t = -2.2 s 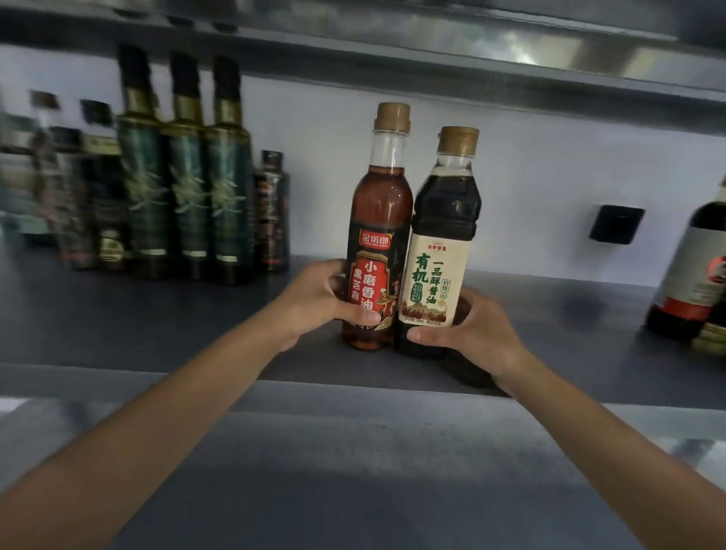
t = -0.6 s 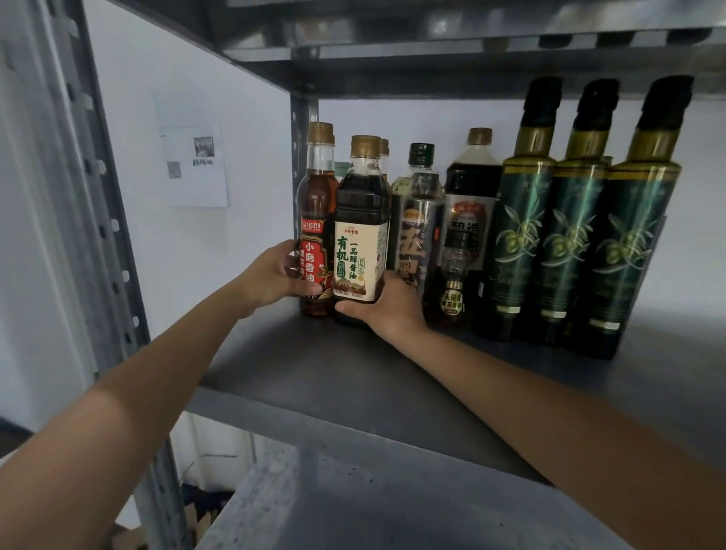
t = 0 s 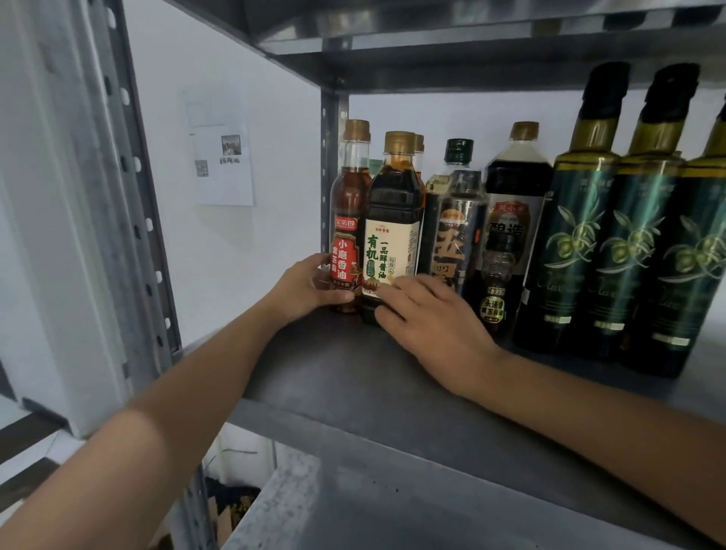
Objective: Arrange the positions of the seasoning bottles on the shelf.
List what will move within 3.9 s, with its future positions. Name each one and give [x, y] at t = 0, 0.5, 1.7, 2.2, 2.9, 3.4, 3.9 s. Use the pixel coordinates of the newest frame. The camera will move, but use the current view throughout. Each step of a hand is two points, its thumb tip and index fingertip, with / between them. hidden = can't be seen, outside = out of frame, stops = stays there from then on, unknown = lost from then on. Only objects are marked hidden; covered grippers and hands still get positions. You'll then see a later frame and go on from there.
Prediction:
amber sesame oil bottle with red label: [349, 225] [349, 221] [361, 220] [367, 219] [453, 234] hidden hidden
square soy sauce bottle with cream and green label: [392, 232] [393, 228] [410, 228] [413, 227] [486, 241] hidden hidden
left hand: [355, 297]/[346, 261] [353, 299]/[353, 267] [363, 290]/[354, 265] [366, 288]/[350, 275] outside/[712, 406] outside unknown
right hand: [414, 325]/[390, 306] [397, 308]/[354, 293] [397, 296]/[373, 290] [395, 313]/[375, 300] outside unknown

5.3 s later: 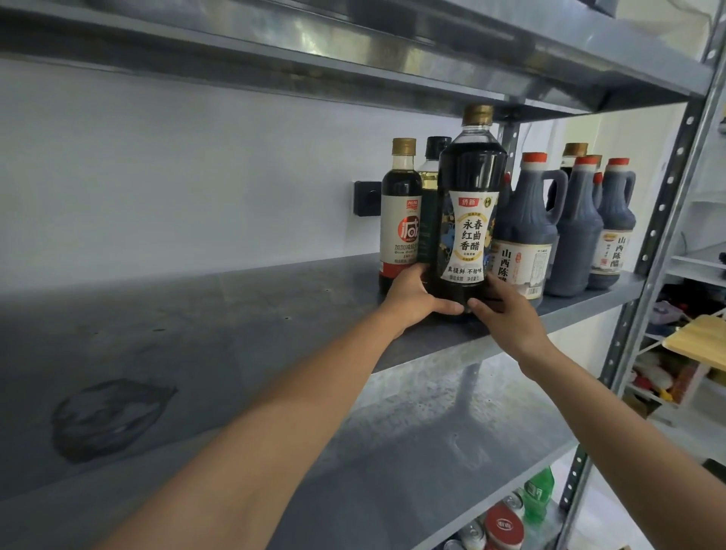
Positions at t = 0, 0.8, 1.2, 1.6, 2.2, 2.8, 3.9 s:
tall dark vinegar bottle with gold cap and white label: [468, 218] [479, 216] [490, 213] [478, 211] [454, 214] [381, 207] [379, 203]
slim soy sauce bottle with red circle label: [400, 222] [400, 222] [402, 217] [399, 218] [350, 221] [309, 227] [309, 227]
left hand: [462, 307]/[440, 267] [450, 310]/[438, 270] [402, 272]/[392, 247] [419, 266]/[388, 238] [371, 271]/[344, 243] [336, 279]/[307, 246] [335, 280]/[305, 246]
right hand: [468, 300]/[474, 270] [461, 297]/[480, 266] [437, 276]/[484, 242] [438, 278]/[481, 248] [422, 278]/[464, 261] [351, 264]/[390, 242] [399, 258]/[450, 243]

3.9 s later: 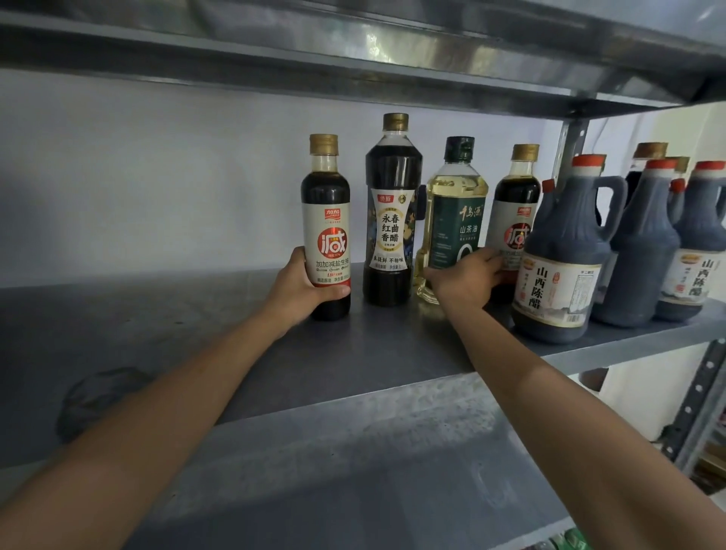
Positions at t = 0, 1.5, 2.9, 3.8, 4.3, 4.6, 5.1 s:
slim soy sauce bottle with red circle label: [327, 231] [167, 254] outside outside outside outside outside
camellia oil bottle with green label: [454, 225] [307, 252] outside outside outside outside outside
left hand: [348, 287]/[323, 250] [201, 339]/[185, 284] outside outside outside outside outside
right hand: [422, 268]/[482, 254] [311, 350]/[330, 274] outside outside outside outside outside

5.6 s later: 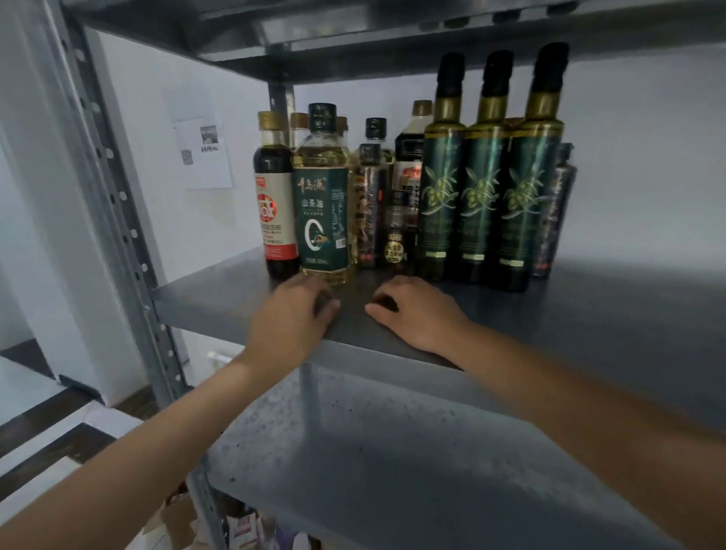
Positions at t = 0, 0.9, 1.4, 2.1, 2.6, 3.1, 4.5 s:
left hand: [337, 300]/[330, 294] outside outside unknown
right hand: [363, 302]/[371, 297] outside unknown

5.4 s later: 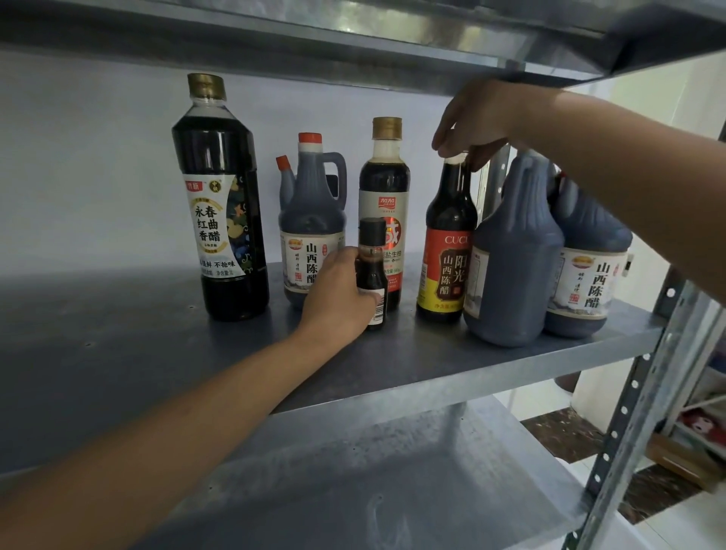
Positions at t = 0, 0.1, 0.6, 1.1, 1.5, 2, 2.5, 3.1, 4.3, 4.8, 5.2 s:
small dark sauce bottle with black cap: [371, 276] [371, 276] [356, 270] [353, 269] [349, 272] [355, 273] [350, 249] hidden hidden hidden hidden
slim soy sauce bottle with red circle label: [383, 213] [383, 213] [383, 219] [384, 218] [394, 230] [399, 235] [391, 237] outside outside outside outside
left hand: [371, 293]/[369, 252] [371, 291]/[369, 253] [355, 290]/[344, 250] [361, 282]/[345, 249] [363, 283]/[336, 249] [371, 264]/[341, 261] [390, 301]/[374, 264] outside outside outside unknown
right hand: [441, 154]/[433, 149] [441, 155]/[435, 150] [364, 129]/[376, 106] [360, 162]/[379, 119] [371, 160]/[390, 114] [383, 236]/[402, 155] [399, 298]/[380, 260] outside outside outside outside

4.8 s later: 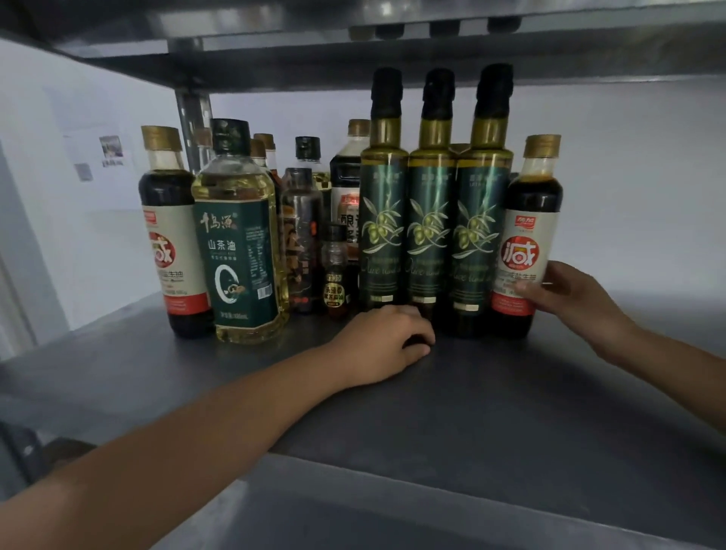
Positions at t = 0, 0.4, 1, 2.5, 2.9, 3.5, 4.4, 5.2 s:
slim soy sauce bottle with red circle label: [176, 238] [176, 238] [178, 237] [296, 243] [296, 245] [305, 264] hidden hidden
camellia oil bottle with green label: [240, 238] [240, 238] [236, 238] [352, 249] [357, 251] [378, 263] hidden hidden
left hand: [429, 345]/[436, 338] [180, 248]/[158, 220] [201, 317]/[194, 282] [310, 331]/[309, 278] [318, 329]/[304, 276] [548, 435]/[509, 407] outside outside
right hand: [512, 288]/[519, 269] [373, 343]/[383, 314] [217, 316]/[270, 262] [354, 342]/[385, 276] [356, 335]/[390, 272] [543, 417]/[546, 380] outside outside

